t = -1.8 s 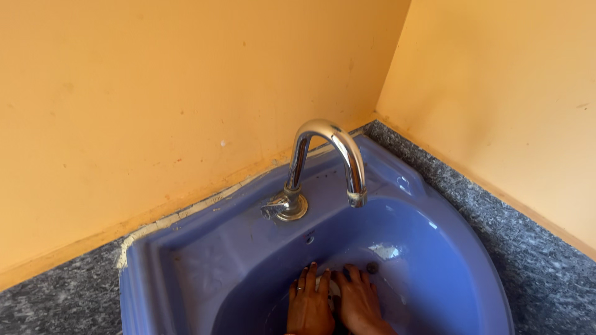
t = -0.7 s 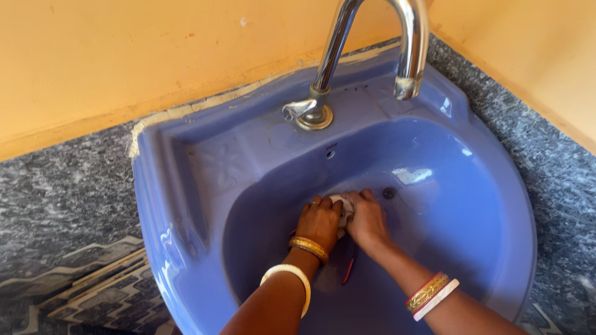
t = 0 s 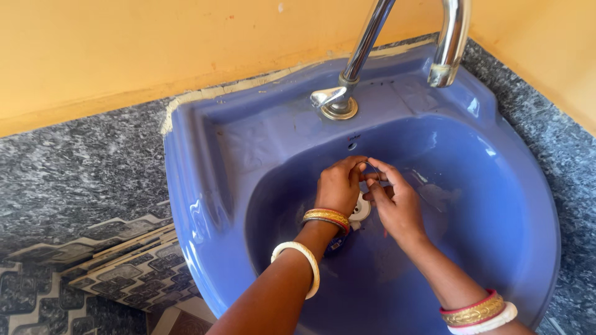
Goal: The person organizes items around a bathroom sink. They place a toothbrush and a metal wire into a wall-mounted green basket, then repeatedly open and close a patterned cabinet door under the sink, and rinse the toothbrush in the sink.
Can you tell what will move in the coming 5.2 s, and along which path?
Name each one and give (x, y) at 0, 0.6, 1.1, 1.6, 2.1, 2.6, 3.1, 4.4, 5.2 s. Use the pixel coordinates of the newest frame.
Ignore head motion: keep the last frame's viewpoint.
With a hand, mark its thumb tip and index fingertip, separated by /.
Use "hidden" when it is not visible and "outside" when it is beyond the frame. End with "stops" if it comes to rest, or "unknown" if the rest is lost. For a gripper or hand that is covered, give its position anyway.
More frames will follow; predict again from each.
metal tongue cleaner with red tips: (377, 200) (416, 191) (398, 168) (470, 129) outside hidden hidden hidden hidden
left hand: (360, 165)/(364, 158) (393, 149)/(394, 142) (384, 165)/(379, 145) (450, 125)/(455, 117) (594, 97)/outside unknown
right hand: (371, 182)/(370, 159) (402, 154)/(397, 135) (395, 168)/(392, 148) (463, 126)/(453, 105) outside unknown

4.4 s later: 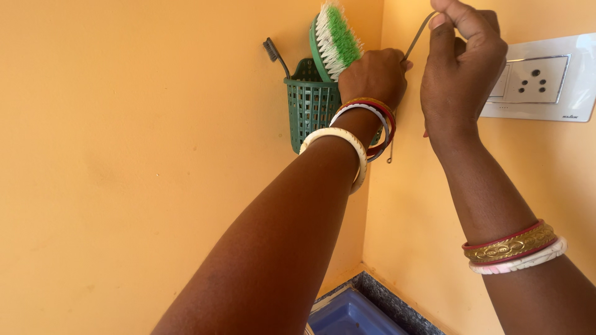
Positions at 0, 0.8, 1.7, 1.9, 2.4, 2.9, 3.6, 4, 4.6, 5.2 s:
metal tongue cleaner with red tips: (419, 35) (412, 113) outside (412, 10) (415, 116) (388, 48) (375, 60) (420, 105) (402, 128) (539, 87)
left hand: (408, 63)/(396, 75) (394, 81)/(387, 78) (392, 62)/(379, 71) (392, 62)/(377, 63) (376, 67)/(372, 79) (376, 72)/(372, 76) (376, 82)/(372, 83) (383, 95)/(374, 90) (384, 94)/(384, 91) (384, 130)/(378, 123)
right hand: (441, 16)/(434, 6) (408, 73)/(400, 69) outside outside (393, 54)/(383, 55) (401, 43)/(390, 37) (376, 64)/(368, 59) (381, 76)/(375, 72) (389, 80)/(380, 77) (398, 122)/(387, 87)

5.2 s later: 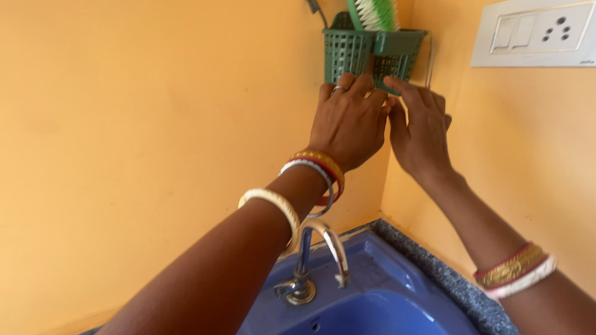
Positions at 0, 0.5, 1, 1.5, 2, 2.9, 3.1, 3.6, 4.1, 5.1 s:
left hand: (382, 110)/(380, 106) (348, 190)/(347, 178) (298, 237)/(295, 210) (143, 307)/(140, 273) outside outside outside outside outside outside
right hand: (393, 107)/(388, 83) (350, 194)/(353, 162) (305, 248)/(309, 207) (163, 314)/(167, 264) outside/(78, 334) outside outside outside outside outside

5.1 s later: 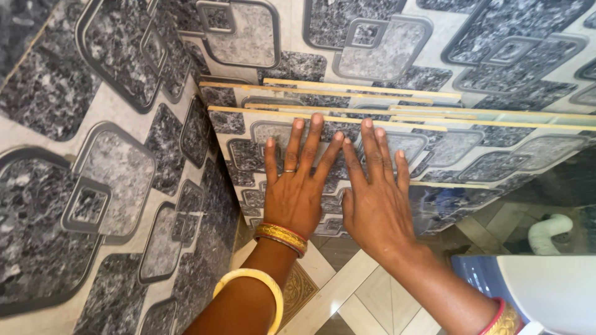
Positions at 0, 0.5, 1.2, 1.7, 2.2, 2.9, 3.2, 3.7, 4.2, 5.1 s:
grey patterned tile: (326, 172) (326, 172) (330, 177) (332, 193) (328, 216) (314, 275) (319, 312) outside outside outside
left hand: (308, 175)/(341, 130) (296, 209)/(314, 152) (317, 154)/(323, 126) (312, 173)/(325, 151) (302, 202)/(323, 172) (266, 272)/(282, 243) outside/(279, 305) outside outside outside
right hand: (349, 191)/(349, 138) (360, 171)/(356, 120) (351, 157)/(353, 129) (359, 184)/(364, 157) (357, 201)/(365, 182) (362, 273)/(356, 246) (387, 330)/(364, 305) outside outside outside

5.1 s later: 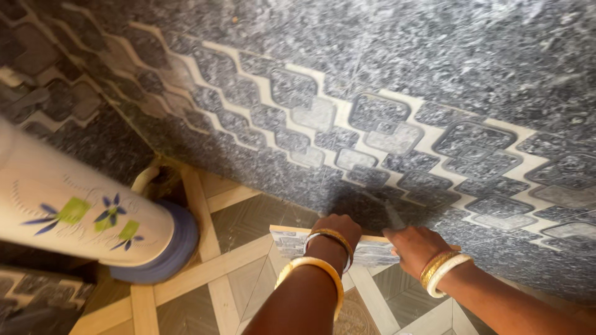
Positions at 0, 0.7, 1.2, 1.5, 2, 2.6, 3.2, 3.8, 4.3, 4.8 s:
grey patterned tile: (363, 248) (396, 235) (375, 226) (371, 220) (371, 217) (405, 223) (403, 211) (418, 213) stops
left hand: (344, 247)/(345, 241) (372, 231)/(376, 227) (347, 216)/(357, 211) (353, 203)/(364, 187) (347, 219)/(368, 184) (381, 232)/(404, 190) (374, 224)/(391, 180) (398, 240)/(405, 179) (355, 206)/(363, 166) (245, 211)/(244, 177)
right hand: (398, 252)/(392, 242) (434, 251)/(427, 241) (408, 235)/(404, 222) (414, 226)/(406, 204) (418, 221)/(398, 196) (447, 223)/(432, 206) (425, 223)/(418, 195) (425, 233)/(436, 193) (399, 228)/(397, 190) (269, 215)/(266, 183)

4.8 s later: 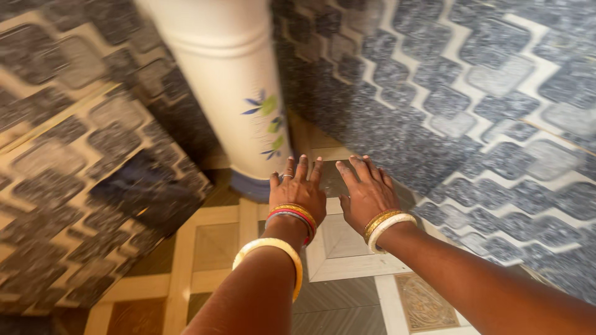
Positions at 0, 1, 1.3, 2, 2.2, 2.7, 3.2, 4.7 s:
left hand: (318, 191)/(317, 156) (37, 241)/(6, 211) outside outside outside outside outside outside
right hand: (342, 197)/(340, 163) (60, 217)/(34, 186) (27, 196)/outside (4, 190)/outside (8, 191)/outside (8, 185)/outside (27, 178)/outside (49, 165)/outside

